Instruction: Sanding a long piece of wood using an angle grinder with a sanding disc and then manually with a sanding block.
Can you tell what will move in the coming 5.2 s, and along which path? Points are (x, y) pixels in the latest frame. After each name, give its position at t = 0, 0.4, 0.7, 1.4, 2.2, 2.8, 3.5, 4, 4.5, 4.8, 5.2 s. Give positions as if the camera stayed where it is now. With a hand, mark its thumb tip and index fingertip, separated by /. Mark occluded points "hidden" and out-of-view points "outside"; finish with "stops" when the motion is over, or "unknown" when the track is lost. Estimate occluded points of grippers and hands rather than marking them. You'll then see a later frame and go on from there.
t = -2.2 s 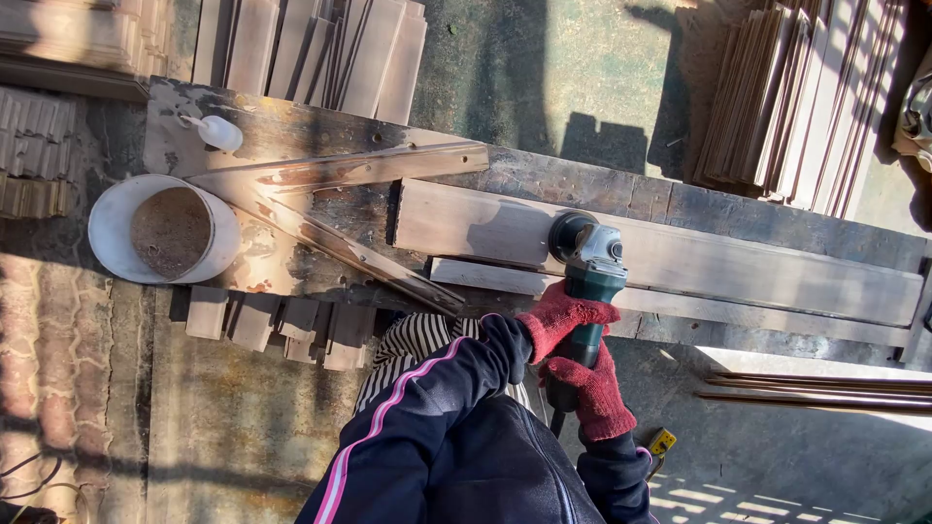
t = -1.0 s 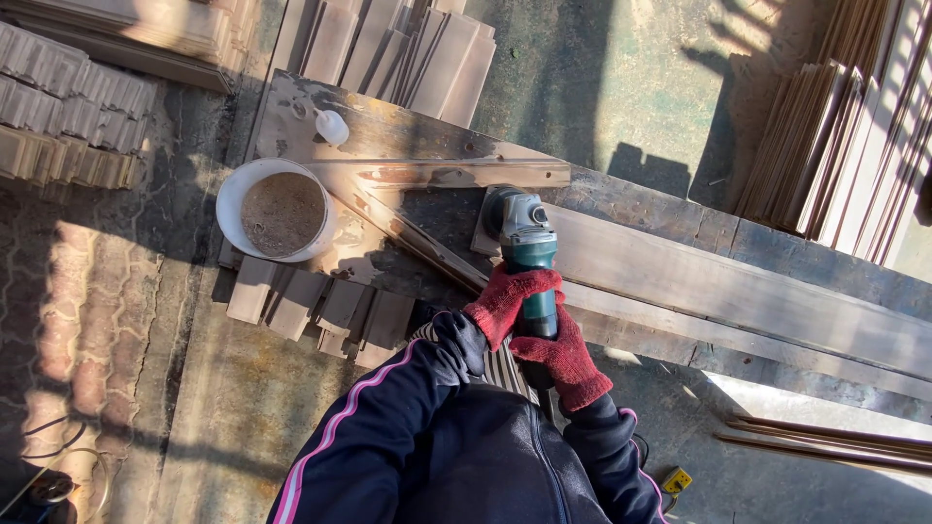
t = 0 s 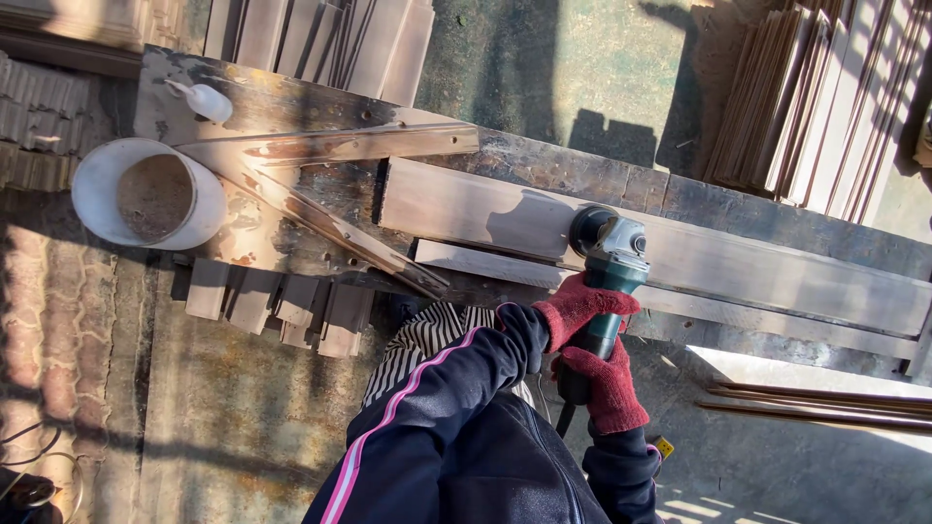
teal angle grinder with sanding disc: (610, 277) (483, 254) (424, 247) (421, 251) (485, 240) (523, 252) (641, 278) (464, 249) (500, 253) (637, 289) (595, 277)
left hand: (629, 310)/(626, 294) (513, 268)/(503, 255) (464, 250)/(452, 241) (456, 265)/(449, 258) (510, 253)/(502, 244) (559, 267)/(543, 254) (670, 297)/(647, 282) (489, 257)/(482, 247) (530, 261)/(517, 254) (664, 304)/(640, 287) (626, 290)/(602, 278)
right hand: (574, 356)/(578, 333) (449, 336)/(474, 310) (401, 330)/(427, 297) (405, 335)/(431, 305) (461, 317)/(479, 300) (486, 325)/(509, 310) (588, 345)/(605, 335) (441, 329)/(462, 305) (470, 333)/(491, 310) (580, 347)/(596, 339) (557, 349)/(575, 329)

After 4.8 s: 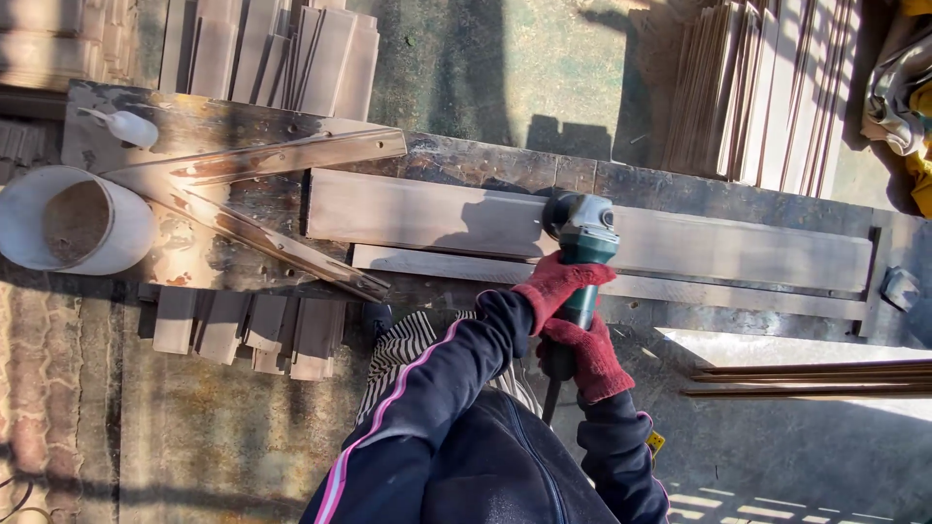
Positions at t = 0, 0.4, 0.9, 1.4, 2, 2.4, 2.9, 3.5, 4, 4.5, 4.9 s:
teal angle grinder with sanding disc: (584, 262) (545, 257) (607, 255) (561, 252) (650, 252) (657, 239) (661, 237) (489, 242) (384, 249) (535, 253) (628, 255)
left hand: (610, 272)/(591, 262) (574, 264)/(554, 258) (639, 264)/(614, 256) (594, 257)/(572, 251) (684, 260)/(654, 251) (694, 242)/(661, 239) (703, 242)/(666, 238) (517, 247)/(503, 243) (414, 252)/(409, 249) (560, 258)/(545, 251) (666, 267)/(639, 258)
right hand: (535, 324)/(552, 316) (516, 330)/(534, 311) (577, 326)/(590, 315) (536, 326)/(548, 308) (613, 324)/(622, 312) (631, 311)/(638, 297) (635, 312)/(642, 298) (475, 323)/(489, 303) (368, 338)/(390, 313) (496, 327)/(515, 314) (587, 322)/(598, 318)

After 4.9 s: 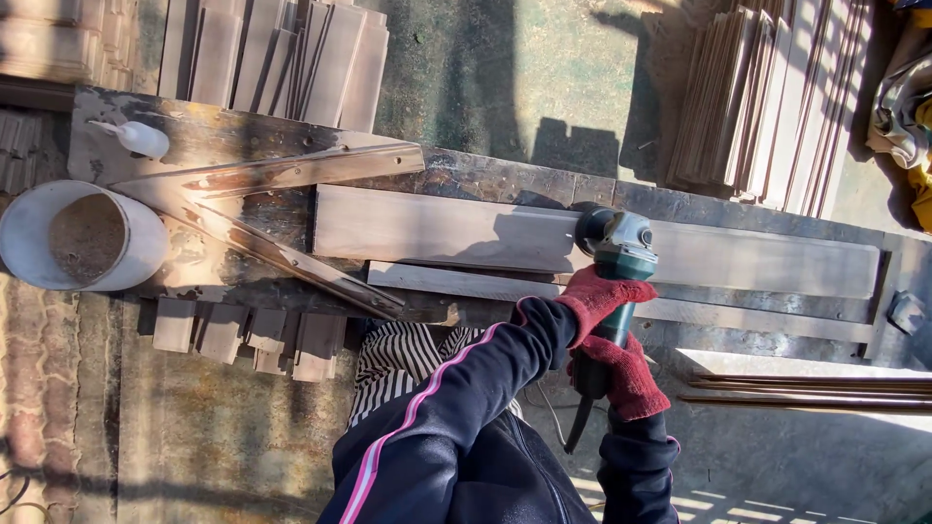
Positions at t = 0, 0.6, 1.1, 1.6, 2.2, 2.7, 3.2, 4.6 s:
teal angle grinder with sanding disc: (620, 277) (462, 262) (357, 256) (494, 253) (377, 245) (602, 277) (653, 282) (563, 305)
left hand: (658, 293)/(631, 278) (482, 272)/(472, 263) (382, 255)/(381, 257) (521, 258)/(509, 250) (407, 252)/(401, 253) (633, 287)/(605, 275) (697, 295)/(661, 278) (600, 322)/(575, 304)
right hand: (574, 344)/(586, 339) (435, 349)/(457, 324) (351, 343)/(373, 311) (466, 337)/(486, 322) (365, 340)/(393, 308) (571, 350)/(584, 334) (617, 358)/(627, 343) (529, 386)/(546, 367)

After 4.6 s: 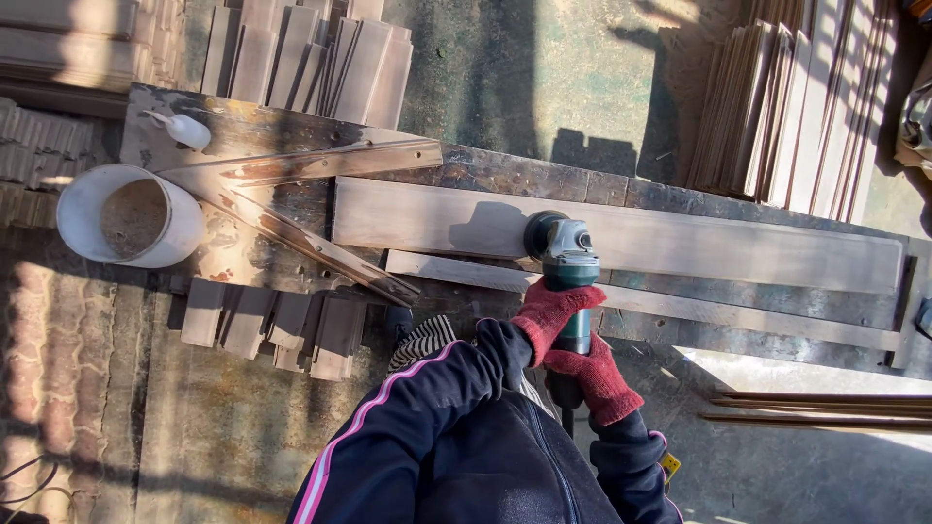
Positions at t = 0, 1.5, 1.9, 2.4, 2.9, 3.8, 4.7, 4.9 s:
teal angle grinder with sanding disc: (569, 282) (393, 263) (490, 279) (391, 265) (472, 267) (451, 265) (507, 263) (513, 266)
left hand: (606, 294)/(582, 282) (414, 254)/(417, 261) (519, 284)/(507, 275) (412, 255)/(416, 265) (506, 270)/(489, 264) (481, 269)/(470, 267) (539, 266)/(524, 262) (543, 271)/(524, 266)
right hand: (535, 362)/(553, 346) (400, 349)/(413, 311) (475, 364)/(491, 338) (400, 350)/(413, 314) (459, 351)/(476, 323) (450, 351)/(465, 319) (495, 346)/(508, 318) (499, 351)/(512, 324)

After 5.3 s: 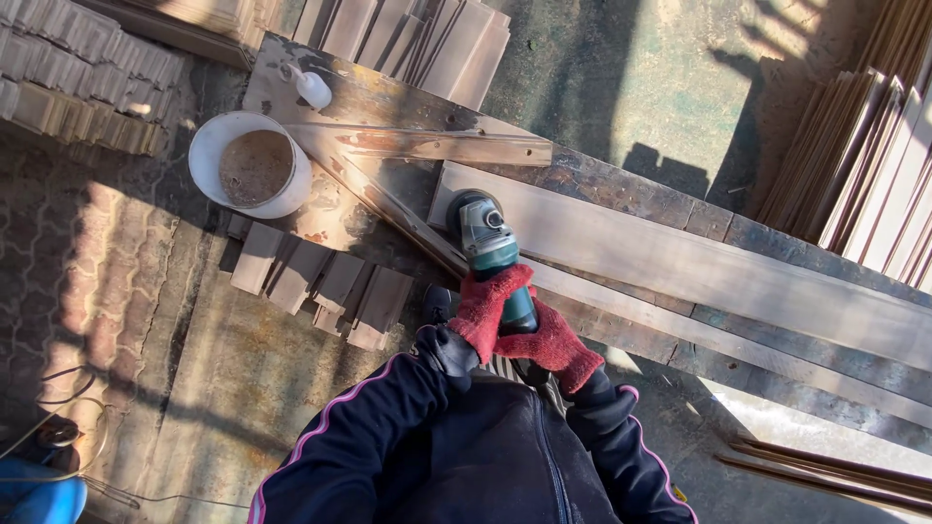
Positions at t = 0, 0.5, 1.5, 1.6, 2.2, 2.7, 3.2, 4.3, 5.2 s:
teal angle grinder with sanding disc: (495, 263) (595, 281) (473, 243) (457, 244) (541, 261) (466, 234) (541, 259) (683, 288) (454, 246)
left hand: (531, 267)/(516, 269) (629, 294)/(605, 284) (503, 247)/(488, 244) (483, 243)/(472, 244) (553, 275)/(548, 261) (498, 240)/(488, 235) (575, 261)/(558, 259) (711, 311)/(699, 297) (486, 254)/(477, 257)
right hand: (484, 349)/(499, 319) (565, 362)/(581, 340) (466, 333)/(480, 300) (453, 331)/(468, 297) (535, 347)/(543, 324) (449, 321)/(467, 293) (515, 342)/(533, 324) (645, 360)/(640, 346) (440, 336)/(464, 306)

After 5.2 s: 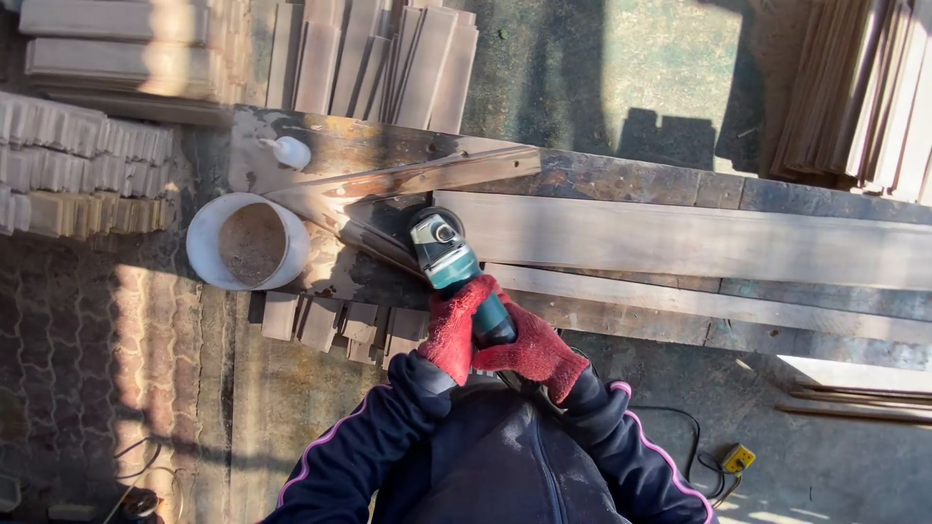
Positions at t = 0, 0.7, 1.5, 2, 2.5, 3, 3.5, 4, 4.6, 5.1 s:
teal angle grinder with sanding disc: (456, 274) (765, 267) (565, 253) (668, 260) (797, 281) (571, 273) (692, 291) (638, 277) (570, 281) (674, 298)
left hand: (489, 277)/(481, 278) (820, 283)/(768, 269) (594, 254)/(576, 255) (702, 267)/(672, 262) (846, 300)/(795, 282) (600, 274)/(574, 274) (739, 308)/(698, 288) (674, 284)/(641, 282) (608, 279)/(586, 280) (725, 312)/(683, 295)
right hand: (459, 368)/(477, 329) (724, 342)/(731, 329) (566, 343)/(572, 306) (661, 341)/(665, 315) (755, 356)/(756, 339) (584, 367)/(587, 328) (656, 367)/(666, 349) (641, 365)/(645, 334) (591, 367)/(587, 327) (659, 381)/(665, 353)

